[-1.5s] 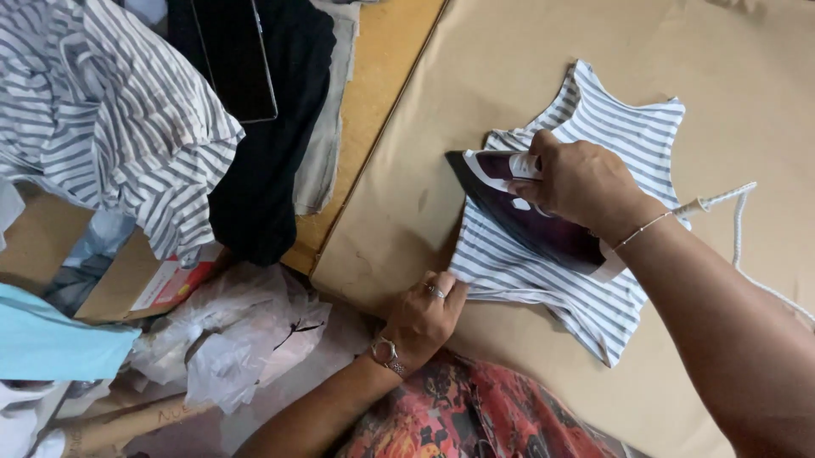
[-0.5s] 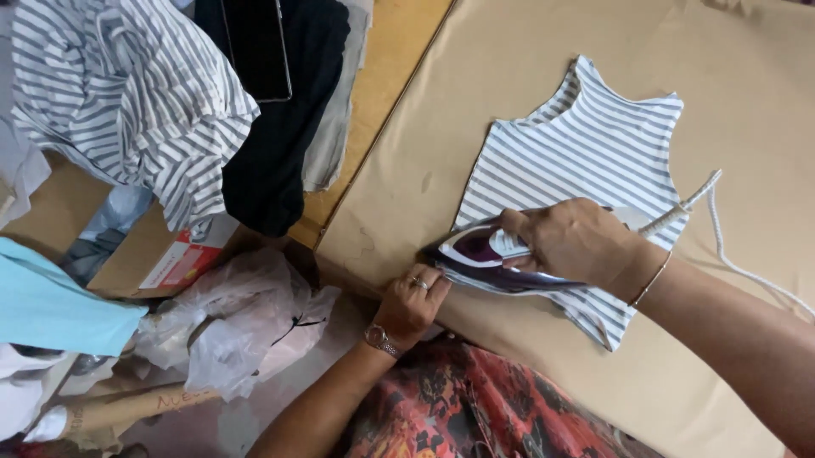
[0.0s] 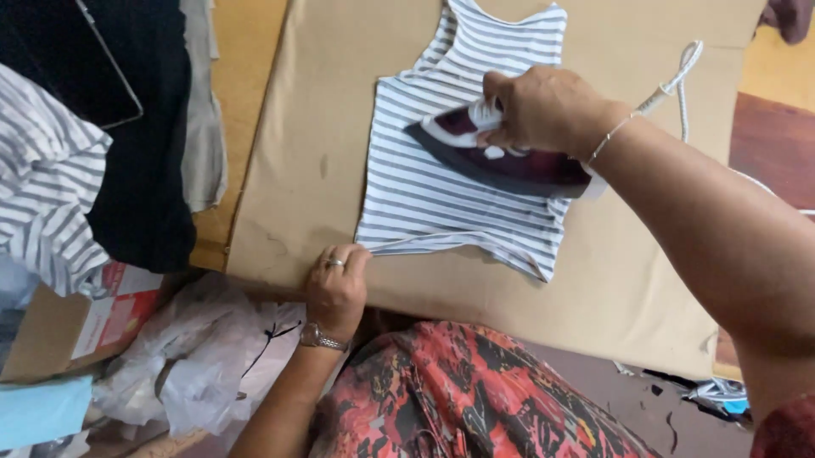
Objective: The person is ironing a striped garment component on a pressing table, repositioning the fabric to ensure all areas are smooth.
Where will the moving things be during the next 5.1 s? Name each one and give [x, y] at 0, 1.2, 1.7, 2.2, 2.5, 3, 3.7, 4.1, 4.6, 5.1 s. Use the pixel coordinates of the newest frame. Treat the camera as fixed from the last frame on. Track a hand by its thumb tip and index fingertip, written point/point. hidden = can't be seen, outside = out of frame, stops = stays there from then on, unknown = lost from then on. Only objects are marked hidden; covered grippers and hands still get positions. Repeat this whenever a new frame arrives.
purple and white steam iron: [499, 150] [541, 246] [584, 143] [542, 215] [591, 280] [588, 279] [558, 273] [535, 266] [493, 253] [423, 237]
grey and white striped tank top: [469, 153] [464, 133] [483, 125] [479, 148] [483, 146] [483, 152] [479, 150] [476, 151] [472, 141] [461, 126]
left hand: [365, 251]/[367, 256] [569, 139]/[574, 148] [533, 213]/[527, 203] [554, 302]/[553, 297] [440, 250]/[454, 240] [495, 247]/[502, 251] [451, 251]/[454, 255] [408, 243]/[414, 248] [347, 230]/[351, 239] [309, 233]/[310, 233]
right hand: [483, 144]/[504, 113] [495, 238]/[526, 226] [570, 116]/[611, 101] [526, 210]/[543, 171] [573, 279]/[594, 247] [560, 256]/[602, 235] [532, 271]/[564, 237] [514, 267]/[543, 234] [473, 263]/[501, 229] [413, 248]/[417, 209]

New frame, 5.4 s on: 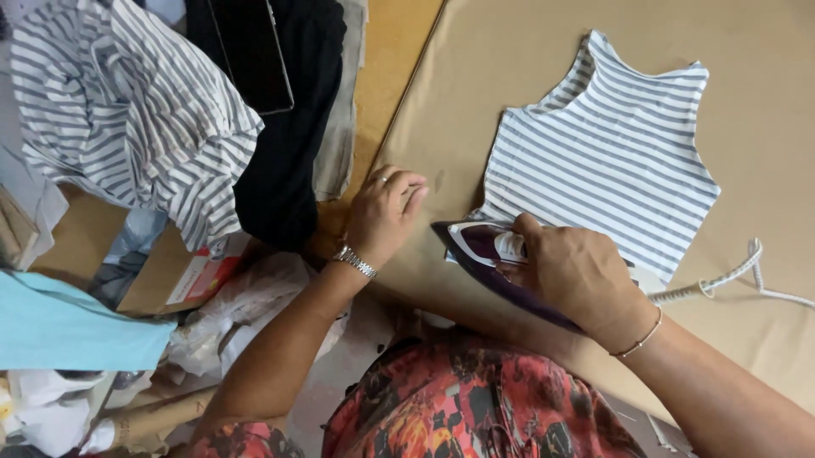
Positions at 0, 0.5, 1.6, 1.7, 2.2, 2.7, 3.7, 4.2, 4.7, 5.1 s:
purple and white steam iron: [528, 267] [564, 274] [527, 258] [536, 271] [579, 249] [566, 171] [572, 272] [675, 276] [690, 137] [694, 141]
left hand: [424, 187]/[422, 182] [507, 151]/[498, 139] [502, 135]/[505, 120] [498, 136]/[498, 124] [484, 290]/[481, 257] [488, 285]/[483, 257] [510, 265]/[512, 236] [510, 264]/[521, 224] [517, 252]/[526, 212] [548, 142]/[542, 124]
right hand: [519, 278]/[531, 241] [534, 274]/[564, 253] [508, 267]/[522, 231] [515, 279]/[527, 243] [550, 245]/[587, 230] [543, 165]/[577, 134] [529, 270]/[559, 254] [657, 249]/[710, 259] [707, 82]/[751, 92] [698, 88]/[749, 102]

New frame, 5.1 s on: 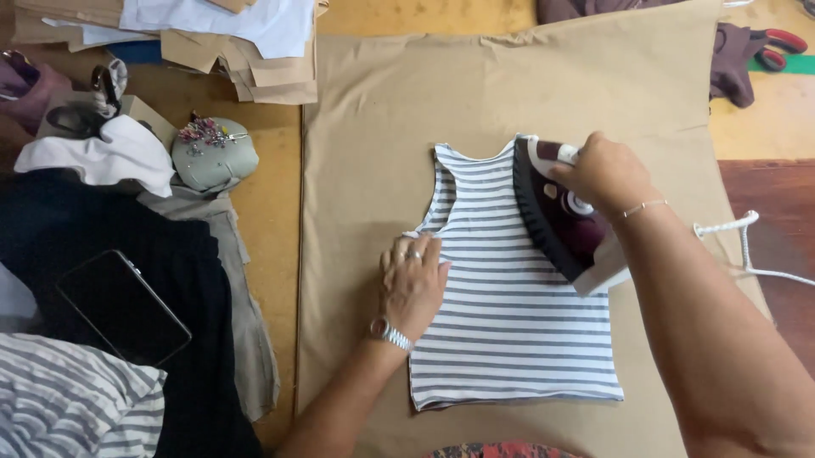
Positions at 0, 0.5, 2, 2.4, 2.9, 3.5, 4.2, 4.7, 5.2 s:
purple and white steam iron: [569, 210] [509, 223] [572, 208] [563, 197] [515, 184] [511, 170] [535, 227] [617, 367] [684, 388]
left hand: [453, 264]/[440, 248] [425, 229]/[411, 237] [432, 217]/[421, 222] [453, 148]/[437, 141] [439, 140]/[434, 140] [436, 143]/[432, 138] [432, 144]/[433, 141] [441, 185]/[427, 186] [419, 234]/[406, 241]
right hand: [548, 171]/[591, 165] [487, 199]/[519, 180] [555, 172]/[589, 160] [547, 165]/[580, 151] [491, 155]/[525, 137] [485, 133]/[523, 116] [513, 199]/[547, 184] [606, 367]/[620, 366] [689, 349]/[709, 399]

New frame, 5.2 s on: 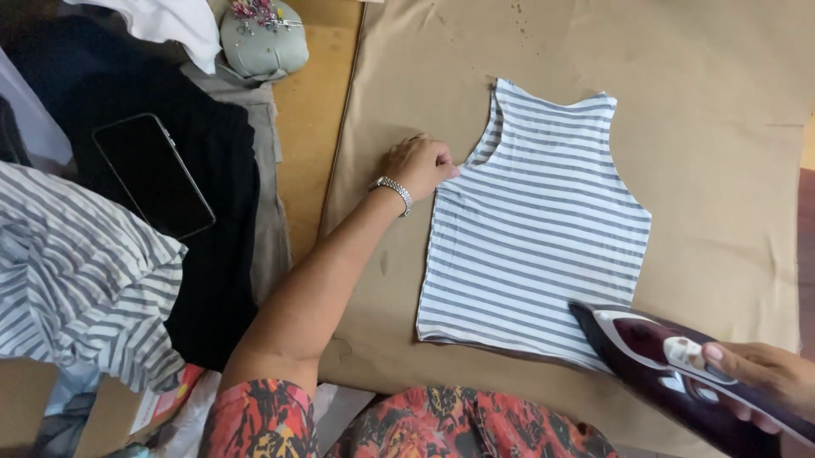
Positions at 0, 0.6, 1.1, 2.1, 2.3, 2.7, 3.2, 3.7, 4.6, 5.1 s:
purple and white steam iron: [688, 379] [740, 429] [666, 333] [564, 287] [488, 294] [549, 338] [589, 244] [546, 136] [656, 316] [738, 294]
left hand: [459, 171]/[444, 175] [455, 172]/[449, 175] [446, 170]/[447, 173] [437, 323]/[415, 341] [436, 331]/[419, 360] [473, 346]/[468, 346] [487, 226]/[476, 180] [486, 224]/[465, 174] [471, 334]/[479, 293] [456, 341]/[469, 337]
right hand: [706, 343]/[710, 394] [752, 402]/[749, 427] [647, 328]/[663, 337] [533, 283]/[567, 292] [456, 299]/[490, 302] [521, 356]/[551, 359] [573, 217]/[580, 234] [527, 103]/[545, 124] [653, 277]/[675, 302] [730, 251]/[769, 316]

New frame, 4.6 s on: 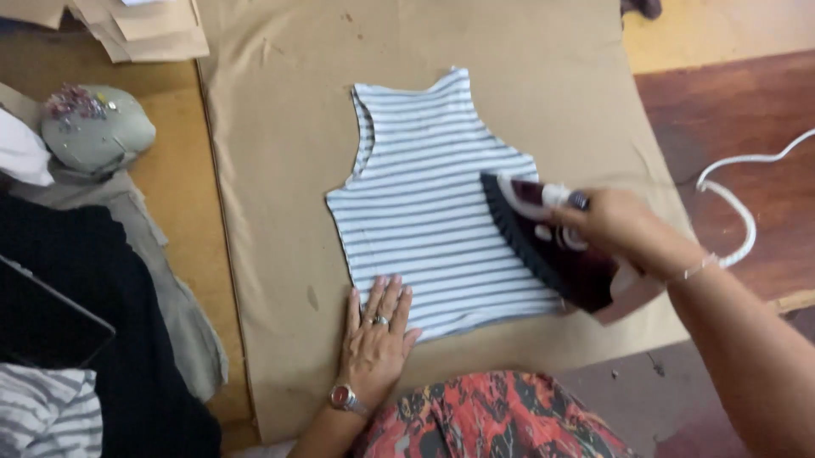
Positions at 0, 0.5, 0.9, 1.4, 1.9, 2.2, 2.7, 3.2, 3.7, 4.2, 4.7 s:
purple and white steam iron: [567, 242] [626, 193] [527, 286] [547, 307] [559, 312] [629, 243] [640, 214] [640, 214] [640, 214] [627, 210] [640, 234]
grey and white striped tank top: [439, 210] [439, 210] [440, 218] [437, 217] [441, 219] [443, 220] [437, 205] [336, 354] [440, 282] [433, 267] [423, 272]
left hand: [420, 328]/[411, 287] [402, 343]/[412, 334] [377, 350]/[384, 350] [365, 357]/[374, 360] [368, 356]/[375, 360] [372, 357]/[377, 360] [345, 314]/[351, 306] outside [475, 156]/[483, 153] [489, 241]/[490, 234] [532, 362]/[535, 294]
right hand: [547, 210]/[574, 224] [603, 160]/[652, 203] [502, 293]/[516, 281] [532, 344]/[556, 319] [543, 346]/[565, 322] [612, 242]/[644, 239] [504, 303]/[504, 287] [470, 398]/[456, 372] [555, 331]/[561, 306] [621, 208]/[640, 171] [637, 238]/[682, 221]

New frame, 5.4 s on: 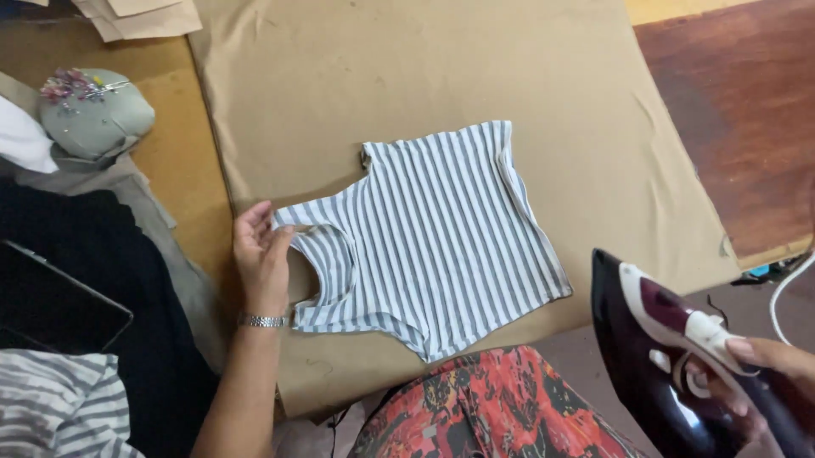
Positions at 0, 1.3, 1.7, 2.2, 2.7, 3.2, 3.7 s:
purple and white steam iron: [681, 375] [542, 350] [552, 295] [524, 215] [539, 217] [536, 148] [462, 141]
left hand: [289, 228]/[265, 204] [481, 122]/[469, 121] [513, 130]/[510, 125] [502, 109]/[500, 111] [403, 159]/[384, 155] [384, 161]/[358, 155] [358, 138]/[341, 153]
right hand: [729, 344]/[706, 387] [529, 340]/[549, 351] [536, 267]/[546, 291] [515, 179]/[528, 197] [525, 192]/[546, 201] [517, 144]/[538, 139] [445, 149]/[462, 140]

